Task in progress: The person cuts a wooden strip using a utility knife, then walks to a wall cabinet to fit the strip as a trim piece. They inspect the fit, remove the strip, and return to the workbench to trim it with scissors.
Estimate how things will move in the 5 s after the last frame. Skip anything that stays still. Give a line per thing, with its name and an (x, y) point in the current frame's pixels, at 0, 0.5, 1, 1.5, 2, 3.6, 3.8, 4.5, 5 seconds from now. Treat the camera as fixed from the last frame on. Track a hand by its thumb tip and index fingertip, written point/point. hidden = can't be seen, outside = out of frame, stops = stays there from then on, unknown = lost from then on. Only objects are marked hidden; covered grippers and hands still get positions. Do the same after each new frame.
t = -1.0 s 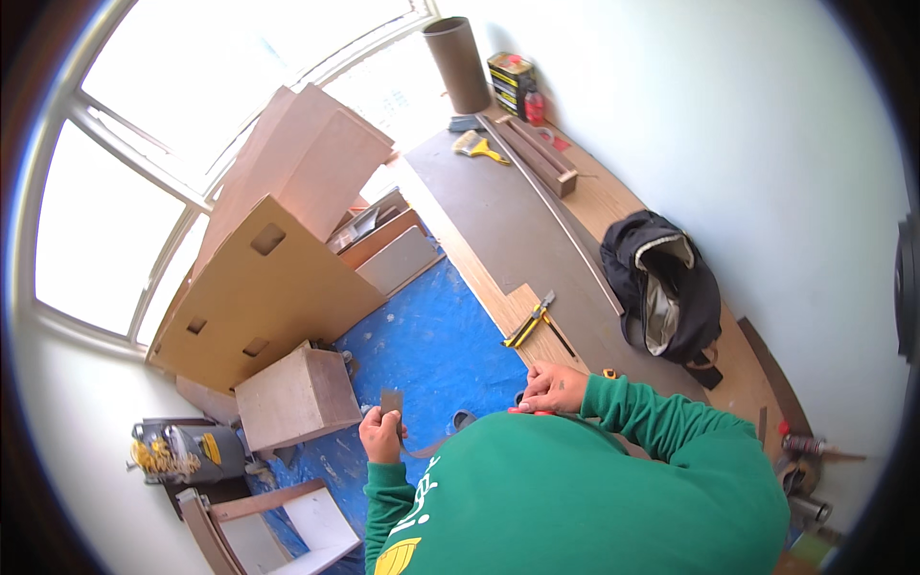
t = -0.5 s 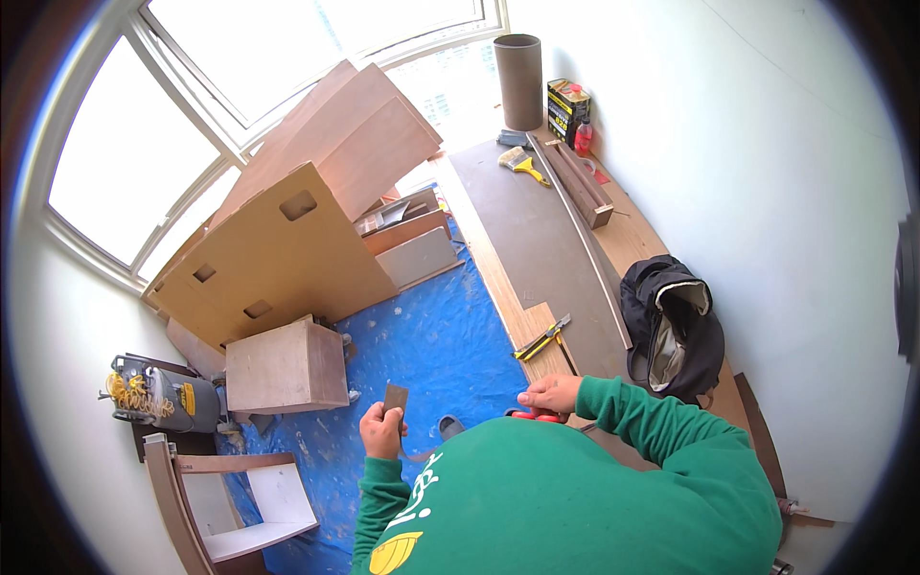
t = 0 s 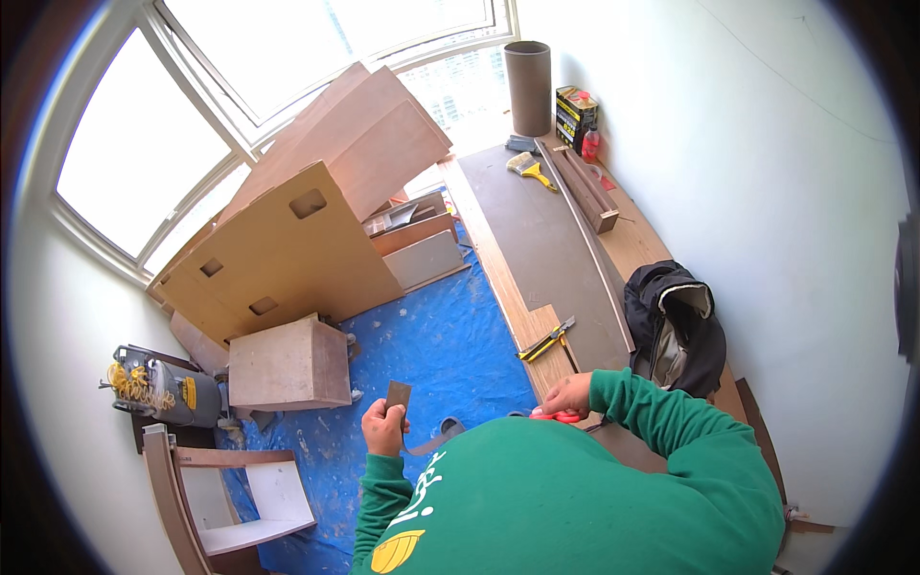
red-handled scissors: (552, 415) (534, 330) (529, 298) (542, 393) (559, 410) (515, 378) (505, 367) (477, 378) (472, 373)
brown veneer strip: (397, 398) (396, 401) (398, 394) (396, 393) (400, 384) (408, 334) (404, 326) (429, 335) (433, 336)
left hand: (398, 407)/(400, 412) (397, 407)/(398, 412) (399, 402)/(400, 407) (398, 400)/(400, 405) (400, 392)/(403, 396) (406, 355)/(362, 283) (405, 345)/(357, 273) (426, 354)/(377, 279) (434, 353)/(382, 281)
right hand: (534, 415)/(550, 418) (536, 343)/(532, 331) (548, 313)/(524, 296) (554, 388)/(545, 397) (569, 416)/(569, 402) (521, 413)/(501, 385) (510, 405)/(489, 376) (484, 422)/(475, 390) (477, 415)/(470, 388)

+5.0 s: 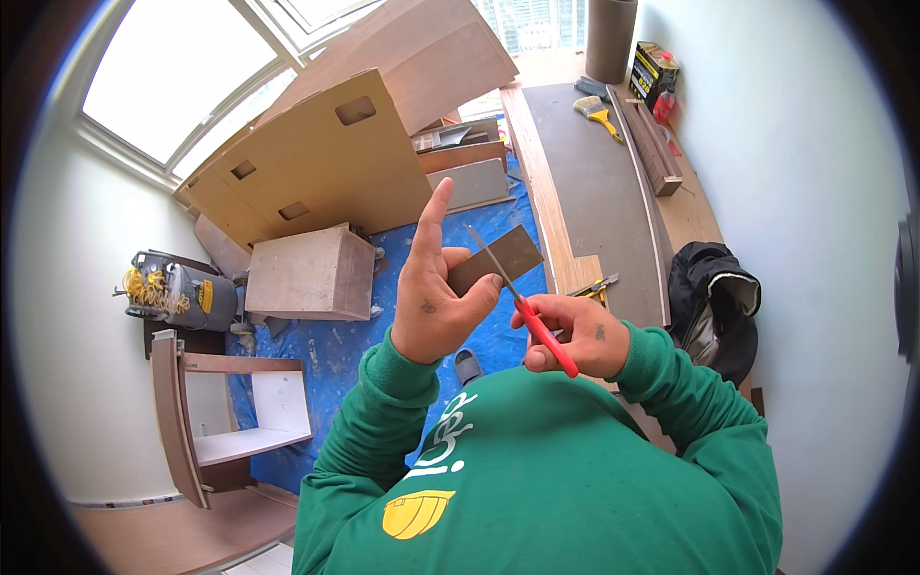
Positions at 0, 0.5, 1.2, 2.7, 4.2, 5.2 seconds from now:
brown veneer strip: (492, 262) (489, 261) (485, 263) (491, 265) (487, 274) (485, 280)
left hand: (489, 282)/(442, 188) (486, 281)/(442, 189) (484, 284)/(440, 193) (492, 281)/(440, 192) (487, 290)/(469, 312) (487, 301)/(464, 321)

